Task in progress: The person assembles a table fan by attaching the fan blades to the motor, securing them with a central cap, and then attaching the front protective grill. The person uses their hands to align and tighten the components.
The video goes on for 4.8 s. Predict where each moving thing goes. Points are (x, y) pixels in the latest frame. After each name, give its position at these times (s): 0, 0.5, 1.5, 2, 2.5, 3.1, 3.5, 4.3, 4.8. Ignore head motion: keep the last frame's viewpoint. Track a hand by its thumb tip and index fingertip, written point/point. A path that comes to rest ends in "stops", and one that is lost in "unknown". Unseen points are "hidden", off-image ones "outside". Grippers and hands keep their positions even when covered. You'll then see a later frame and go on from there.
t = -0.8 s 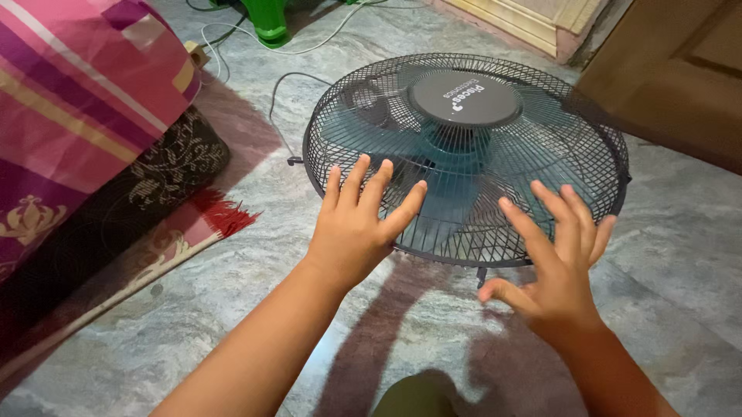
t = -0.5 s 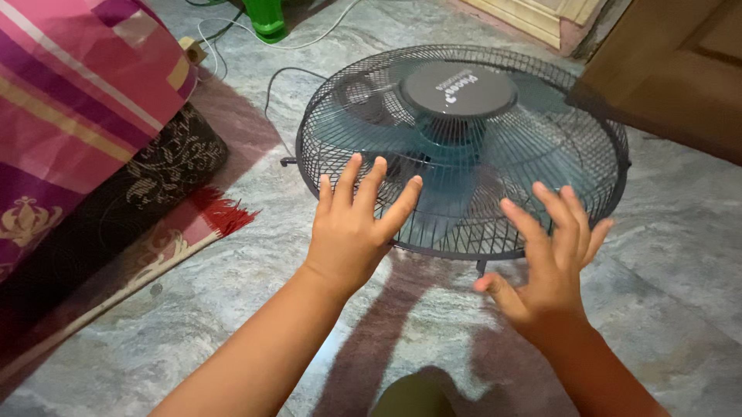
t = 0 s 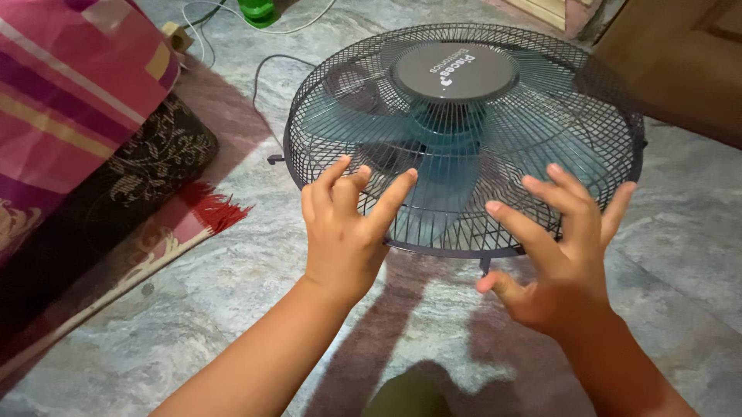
gray table fan with teal blades: (454, 141) (449, 138) (463, 163) (408, 177) (388, 189) (384, 198) (375, 198) (366, 194) (366, 194)
left hand: (372, 210)/(414, 174) (381, 221)/(422, 178) (427, 242)/(457, 220) (442, 258)/(460, 234) (457, 279)/(477, 237) (327, 243)/(321, 143) (331, 243)/(345, 158) (386, 264)/(366, 178) (370, 264)/(358, 175)
right hand: (468, 282)/(488, 209) (462, 257)/(507, 204) (442, 279)/(461, 203) (445, 287)/(471, 221) (454, 289)/(474, 222) (477, 295)/(492, 225) (412, 284)/(429, 206) (418, 267)/(408, 192) (413, 258)/(408, 191)

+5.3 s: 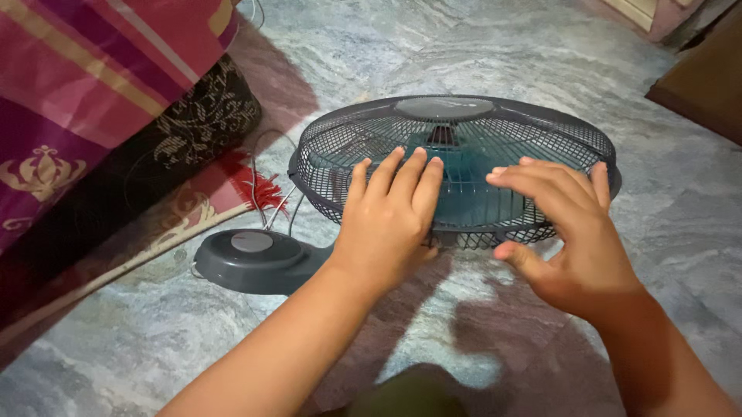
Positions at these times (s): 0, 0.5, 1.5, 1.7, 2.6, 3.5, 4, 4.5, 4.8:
gray table fan with teal blades: (445, 181) (440, 178) (434, 168) (433, 167) (440, 168) (444, 164) (439, 165) (442, 169) (442, 177)
left hand: (429, 245)/(438, 160) (410, 252)/(452, 160) (423, 205)/(481, 137) (420, 214)/(476, 143) (425, 214)/(469, 148) (422, 216)/(469, 147) (421, 219)/(461, 149) (417, 237)/(455, 150) (426, 253)/(444, 153)
right hand: (483, 259)/(496, 187) (493, 252)/(499, 182) (472, 263)/(513, 149) (516, 222)/(509, 151) (484, 241)/(505, 165) (483, 213)/(501, 155) (478, 207)/(498, 156) (479, 211)/(490, 162) (516, 240)/(508, 288)

